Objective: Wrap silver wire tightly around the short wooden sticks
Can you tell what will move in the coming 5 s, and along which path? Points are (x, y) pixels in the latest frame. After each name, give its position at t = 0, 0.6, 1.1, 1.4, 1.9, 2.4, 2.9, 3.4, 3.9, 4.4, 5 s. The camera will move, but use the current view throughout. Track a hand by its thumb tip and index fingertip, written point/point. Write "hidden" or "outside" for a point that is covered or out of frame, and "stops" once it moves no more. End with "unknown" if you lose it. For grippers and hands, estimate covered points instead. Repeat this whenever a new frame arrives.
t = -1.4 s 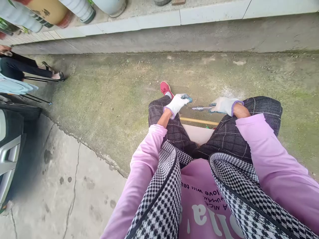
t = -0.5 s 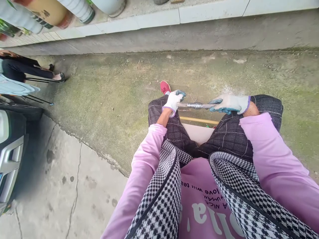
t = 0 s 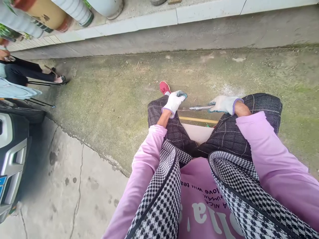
wooden stick with thick silver wire coil: (200, 108) (197, 101) (200, 98) (197, 85) (201, 108) (196, 108) (200, 96) (201, 99) (197, 91) (199, 100) (195, 100)
left hand: (187, 97)/(186, 97) (187, 99)/(187, 98) (195, 107)/(194, 105) (193, 101)/(192, 100) (186, 98)/(185, 97) (191, 100)/(189, 100) (190, 96)/(188, 97) (186, 96)/(187, 97) (190, 96)/(187, 96) (193, 103)/(193, 102) (187, 95)/(186, 94)
right hand: (206, 112)/(211, 111) (205, 106)/(206, 105) (206, 105)/(210, 104) (203, 97)/(204, 97) (207, 114)/(212, 112) (202, 113)/(206, 111) (210, 102)/(212, 104) (211, 104)/(214, 106) (205, 101)/(206, 101) (208, 104)/(210, 106) (206, 107)/(206, 106)

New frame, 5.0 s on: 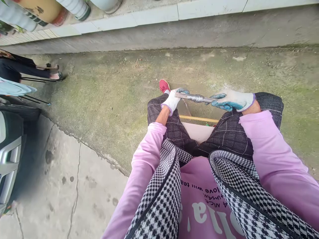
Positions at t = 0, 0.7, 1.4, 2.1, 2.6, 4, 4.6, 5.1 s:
wooden stick with thick silver wire coil: (196, 98) (201, 86) (198, 109) (199, 87) (198, 108) (199, 106) (196, 85) (200, 78)
left hand: (187, 93)/(187, 93) (192, 98)/(194, 98) (188, 96)/(188, 97) (191, 99)/(191, 99) (188, 98)/(187, 99) (191, 99)/(190, 99) (193, 97)/(193, 97) (190, 90)/(190, 84)
right hand: (207, 106)/(207, 105) (204, 96)/(208, 97) (205, 114)/(209, 113) (207, 99)/(206, 99) (208, 114)/(210, 112) (208, 110)/(212, 110) (201, 95)/(203, 97) (205, 91)/(205, 93)

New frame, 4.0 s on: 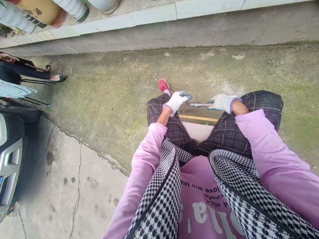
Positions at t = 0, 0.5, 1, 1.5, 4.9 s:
wooden stick with thick silver wire coil: (199, 105) (195, 85) (199, 77) (209, 65) (257, 49)
wooden stick with thin silver wire wrap: hidden hidden (186, 103) (186, 103) (86, 147)
left hand: (190, 98)/(190, 98) (193, 97)/(192, 96) (189, 90)/(189, 84) unknown
right hand: (208, 109)/(212, 109) (201, 94)/(202, 96) (204, 90)/(204, 92) (214, 81)/(213, 86) (259, 57)/(264, 60)

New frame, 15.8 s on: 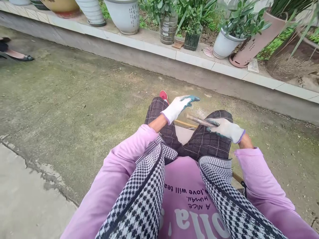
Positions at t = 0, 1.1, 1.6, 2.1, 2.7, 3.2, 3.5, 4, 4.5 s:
wooden stick with thin silver wire wrap: (202, 121) (193, 114) (189, 101) (210, 87) (204, 92) (203, 93) (204, 95) (195, 110) (193, 105)
left hand: (195, 98)/(197, 100) (195, 100)/(193, 104) (191, 92)/(191, 96) (190, 105)/(193, 105) (188, 95)/(190, 94) (191, 105)/(197, 102) (191, 107)/(198, 106) (185, 108)/(185, 112) (192, 113)/(187, 114)
right hand: (208, 130)/(204, 125) (200, 121)/(195, 118) (190, 110)/(189, 107) (203, 99)/(204, 93) (199, 102)/(199, 96) (202, 94)/(194, 97) (204, 97)/(193, 97) (204, 115)/(198, 110) (198, 113)/(193, 110)

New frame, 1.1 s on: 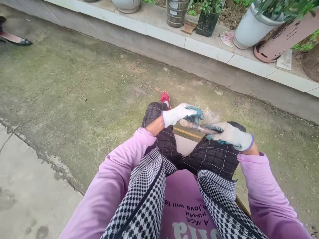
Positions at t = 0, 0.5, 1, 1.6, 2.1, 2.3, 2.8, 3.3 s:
wooden stick with thin silver wire wrap: (199, 127) (196, 113) (226, 100) (217, 105) (215, 109) (216, 111) (202, 118) (200, 117)
left hand: (204, 113)/(200, 117) (199, 100)/(199, 105) (197, 115)/(201, 118) (196, 107)/(198, 103) (198, 119)/(206, 114) (197, 122)/(206, 120) (190, 120)/(190, 124) (198, 126)/(192, 128)
right hand: (206, 138)/(201, 131) (196, 126)/(196, 118) (215, 117)/(216, 104) (209, 119)/(210, 107) (215, 113)/(203, 109) (216, 117)/(202, 109) (212, 126)/(206, 118) (206, 129)/(200, 122)

